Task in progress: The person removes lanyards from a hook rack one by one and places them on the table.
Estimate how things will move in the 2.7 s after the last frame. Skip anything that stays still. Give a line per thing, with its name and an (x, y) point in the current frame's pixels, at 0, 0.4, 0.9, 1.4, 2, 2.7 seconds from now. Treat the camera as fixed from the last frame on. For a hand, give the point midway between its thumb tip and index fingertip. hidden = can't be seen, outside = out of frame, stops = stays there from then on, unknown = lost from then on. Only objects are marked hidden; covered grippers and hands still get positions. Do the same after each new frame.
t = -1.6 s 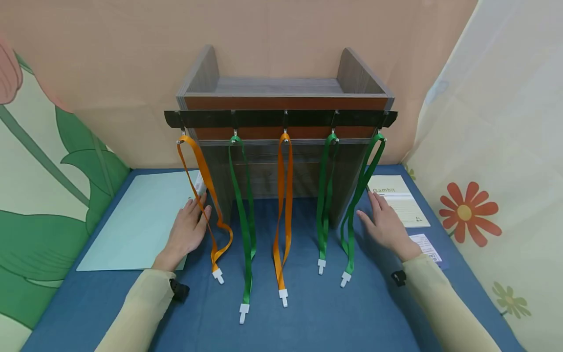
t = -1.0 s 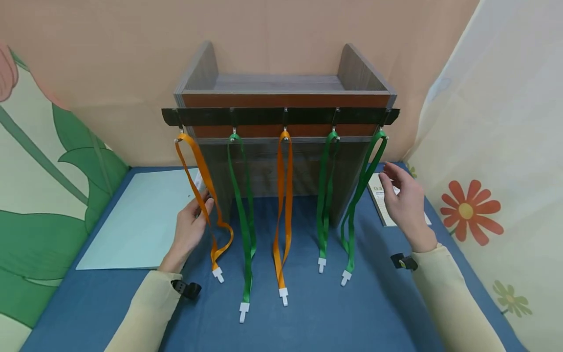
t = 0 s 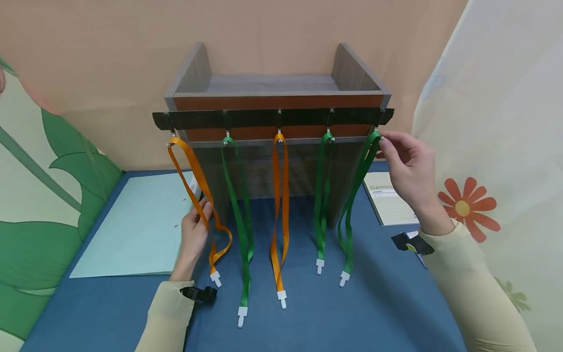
green lanyard with white clip: (351, 201) (352, 201) (362, 200) (381, 190) (402, 155) (411, 130)
right hand: (375, 137) (377, 138) (391, 131) (422, 110) (448, 77) (457, 42)

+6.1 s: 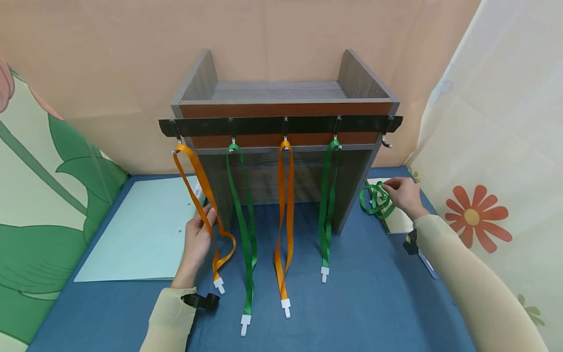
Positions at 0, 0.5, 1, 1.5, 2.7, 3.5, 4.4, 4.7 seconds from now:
green lanyard with white clip: (328, 207) (328, 207) (328, 207) (328, 207) (327, 208) (329, 208) (349, 202) (361, 199)
right hand: (380, 185) (377, 196) (379, 188) (376, 177) (337, 153) (338, 152) (375, 132) (397, 120)

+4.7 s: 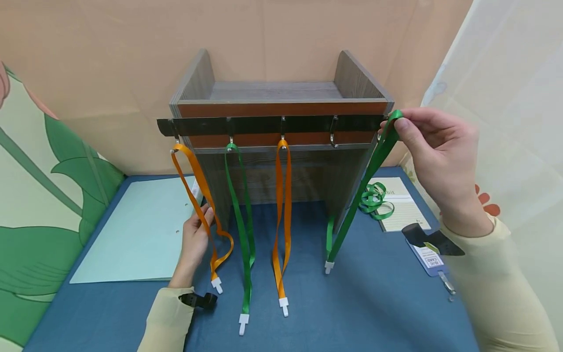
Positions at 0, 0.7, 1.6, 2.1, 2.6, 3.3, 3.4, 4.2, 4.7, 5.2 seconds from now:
green lanyard with white clip: (357, 198) (396, 178) (429, 185) (436, 189) (430, 201) (411, 223) (410, 231) (399, 245) (397, 247) (404, 246)
right hand: (391, 119) (440, 98) (469, 106) (478, 108) (457, 124) (417, 167) (414, 174) (402, 228) (398, 239) (390, 207)

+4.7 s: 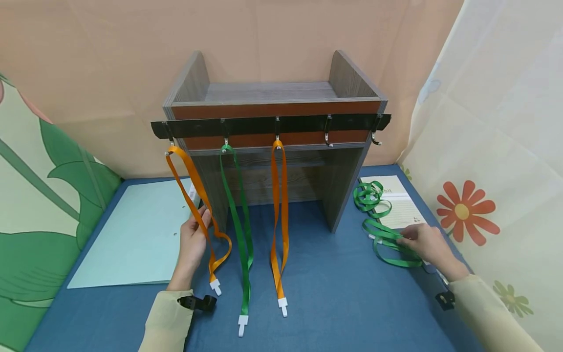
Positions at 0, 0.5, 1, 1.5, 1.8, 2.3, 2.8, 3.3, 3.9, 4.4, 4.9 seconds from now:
orange lanyard with white clip: (280, 224) (280, 224) (280, 224) (280, 224) (280, 224) (284, 223) (299, 222) (332, 196) (382, 165) (394, 160) (398, 179)
right hand: (395, 237) (387, 205) (346, 194) (293, 166) (279, 154) (282, 151) (308, 146) (359, 121) (413, 89) (428, 82) (426, 110)

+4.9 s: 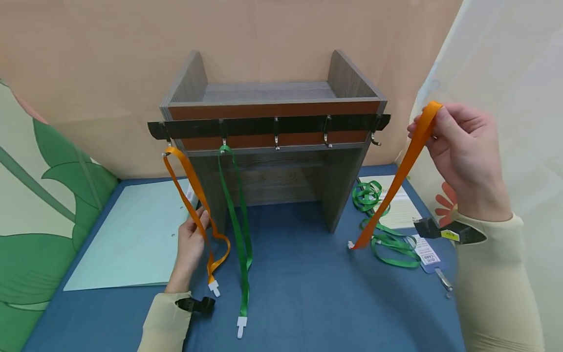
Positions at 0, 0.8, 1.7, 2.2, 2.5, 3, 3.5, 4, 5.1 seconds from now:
orange lanyard with white clip: (398, 180) (378, 241) (365, 264) (361, 271) (361, 274) (360, 276) (343, 285) stops
green lanyard with white clip: (242, 234) (242, 234) (242, 234) (242, 234) (242, 234) (242, 234) (242, 234) (242, 234) (252, 243)
right hand: (426, 110) (385, 179) (358, 220) (349, 243) (350, 254) (351, 249) (302, 222) (249, 189) (227, 164)

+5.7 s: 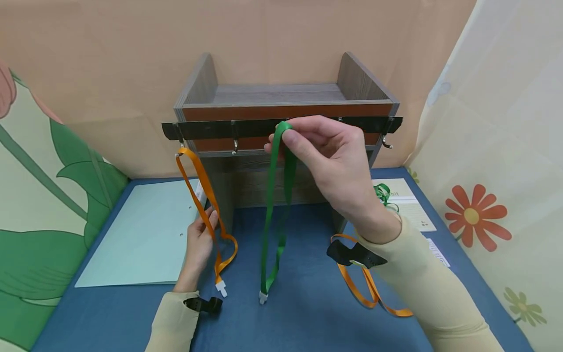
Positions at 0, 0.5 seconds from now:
green lanyard with white clip: (277, 213) (327, 173)
right hand: (278, 135) (329, 99)

